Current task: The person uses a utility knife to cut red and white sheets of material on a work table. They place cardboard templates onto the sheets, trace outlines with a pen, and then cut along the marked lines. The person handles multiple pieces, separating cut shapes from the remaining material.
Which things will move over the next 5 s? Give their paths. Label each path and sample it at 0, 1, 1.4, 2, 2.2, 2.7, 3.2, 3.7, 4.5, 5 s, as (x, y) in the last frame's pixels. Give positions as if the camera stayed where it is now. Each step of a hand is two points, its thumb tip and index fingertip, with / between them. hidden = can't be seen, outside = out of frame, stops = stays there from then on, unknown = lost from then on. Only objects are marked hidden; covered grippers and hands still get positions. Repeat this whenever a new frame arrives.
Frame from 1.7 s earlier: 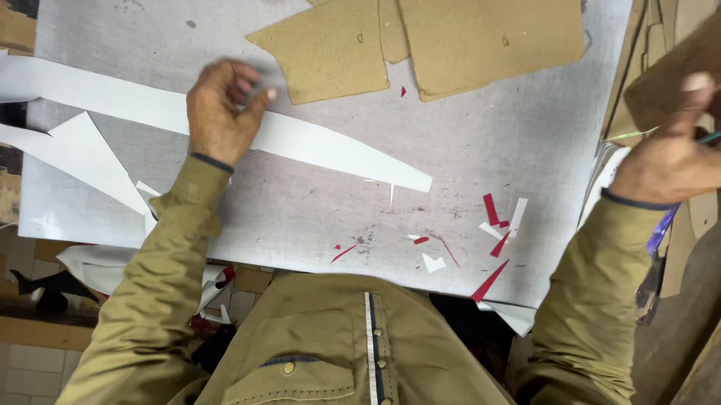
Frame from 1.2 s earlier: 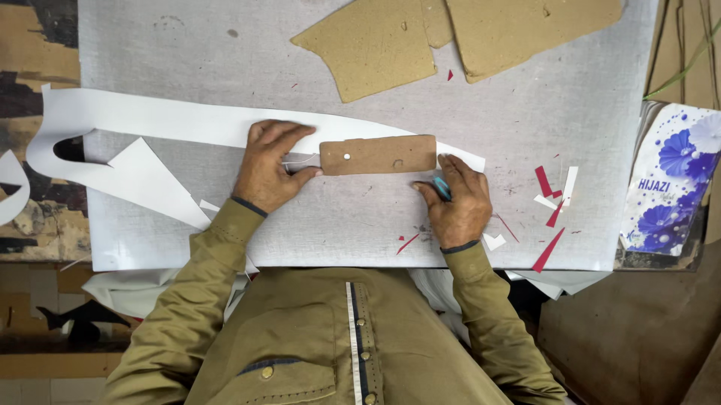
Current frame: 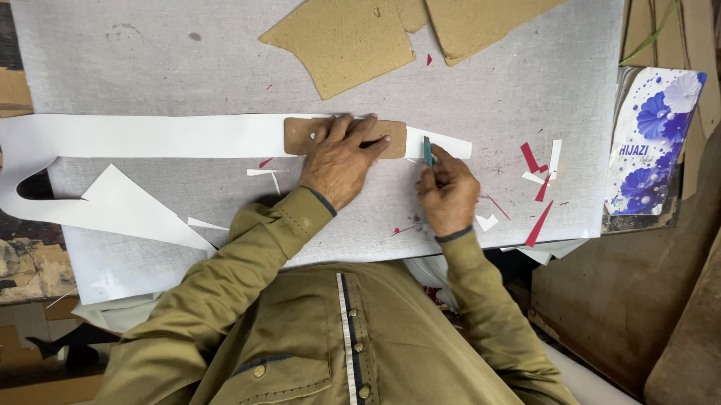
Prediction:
brown rectangular cardboard template: (345, 137) (345, 137) (345, 137) (345, 137) (345, 137) (345, 137) (354, 168) (318, 131) (332, 125) (335, 125)
teal-handled utility knife: (428, 153) (322, 91) (293, 42) (358, 123) (331, 44) (276, 97) (406, 196) (374, 151) (391, 161) (351, 93)
long white sheet with red underside: (146, 136) (146, 136) (146, 136) (146, 136) (146, 136) (154, 115) (264, 124) (230, 117) (214, 141) (214, 141)
white cut strip with flared end: hidden hidden hidden (312, 113) (288, 51) (234, 12) stops
left hand: (369, 161)/(384, 141) (362, 165)/(368, 142) (367, 164)/(368, 144) (292, 176)/(298, 162) (197, 165)/(189, 146) (79, 180)/(50, 144) (252, 156)/(216, 135) (269, 167)/(256, 122) (298, 151)/(298, 133) (378, 179)/(362, 136)
right hand: (428, 168)/(433, 147) (325, 130)/(292, 138) (306, 80)/(282, 89) (335, 119)/(342, 107) (295, 42)/(309, 30) (276, 117)/(284, 107) (391, 202)/(388, 168) (367, 162)/(363, 133) (387, 149)/(387, 142) (357, 99)/(329, 102)

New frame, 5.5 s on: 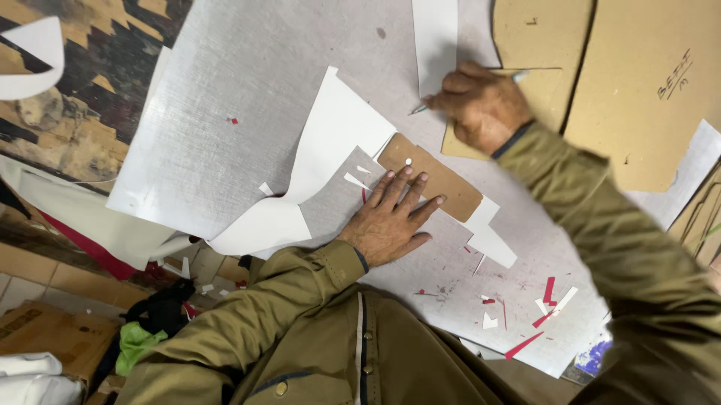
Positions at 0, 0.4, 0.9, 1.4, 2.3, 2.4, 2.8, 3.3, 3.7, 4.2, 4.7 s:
brown rectangular cardboard template: (430, 178) (422, 172) (468, 37) (470, 51) (436, 162) (433, 172) (423, 207) (426, 211) (427, 208) (435, 215) (435, 215)
teal-handled utility knife: (467, 93) (438, 178) (401, 66) (525, 233) (478, 252) (474, 254) (457, 261) (449, 261) (451, 261) (520, 235) (412, 161)
long white sheet with red underside: (332, 129) (332, 129) (319, 136) (421, 185) (389, 188) (389, 187) (339, 169) stops
white rectangular cut piece: hidden (393, 157) (453, 81) (463, 95) stops
left hand: (429, 241)/(439, 198) (354, 218)/(344, 184) (289, 213)/(262, 188) (320, 157)/(311, 136) (369, 216)/(378, 198) (369, 211)/(376, 188) (369, 203)/(376, 165) (372, 201)/(380, 189) (375, 202)/(379, 193) (411, 271)/(428, 229) (410, 293)/(423, 224)
right hand: (442, 106)/(424, 104) (413, 199)/(436, 172) (362, 85)/(399, 46) (484, 200)/(511, 203) (456, 30)/(473, 41) unknown

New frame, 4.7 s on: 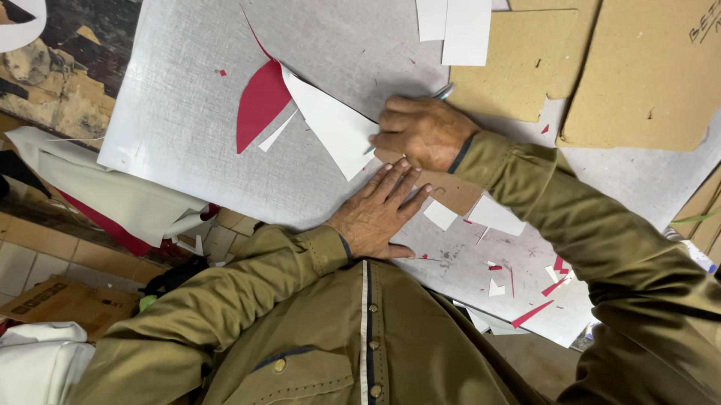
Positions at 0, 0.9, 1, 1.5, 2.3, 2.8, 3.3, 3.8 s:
brown rectangular cardboard template: (434, 182) (434, 182) (434, 182) (434, 182) (397, 207) (404, 194) outside outside
teal-handled utility knife: (411, 119) (513, 225) (465, 211) (389, 158) (426, 166) (403, 146) (373, 77) (519, 184)
long white sheet with red underside: (327, 124) (327, 124) (327, 124) (327, 124) (331, 128) (320, 122) (318, 127) (470, 156)
narrow red and white wedge offcut: hidden (487, 171) (487, 171) (487, 171) (487, 171) (484, 145) (479, 137) (479, 137)
left hand: (411, 260)/(425, 188) (385, 161)/(415, 160) (390, 149)/(416, 158) (405, 146)/(422, 153) (358, 206)/(380, 180) (357, 200)/(379, 183) (277, 125)/(261, 86) (425, 190)/(455, 140)
right hand: (410, 141)/(385, 133) (508, 233)/(509, 219) (468, 222)/(469, 202) (400, 176)/(389, 158) (417, 159)/(429, 153) (391, 170)/(405, 145) (338, 111)/(372, 72) (486, 186)/(513, 168)

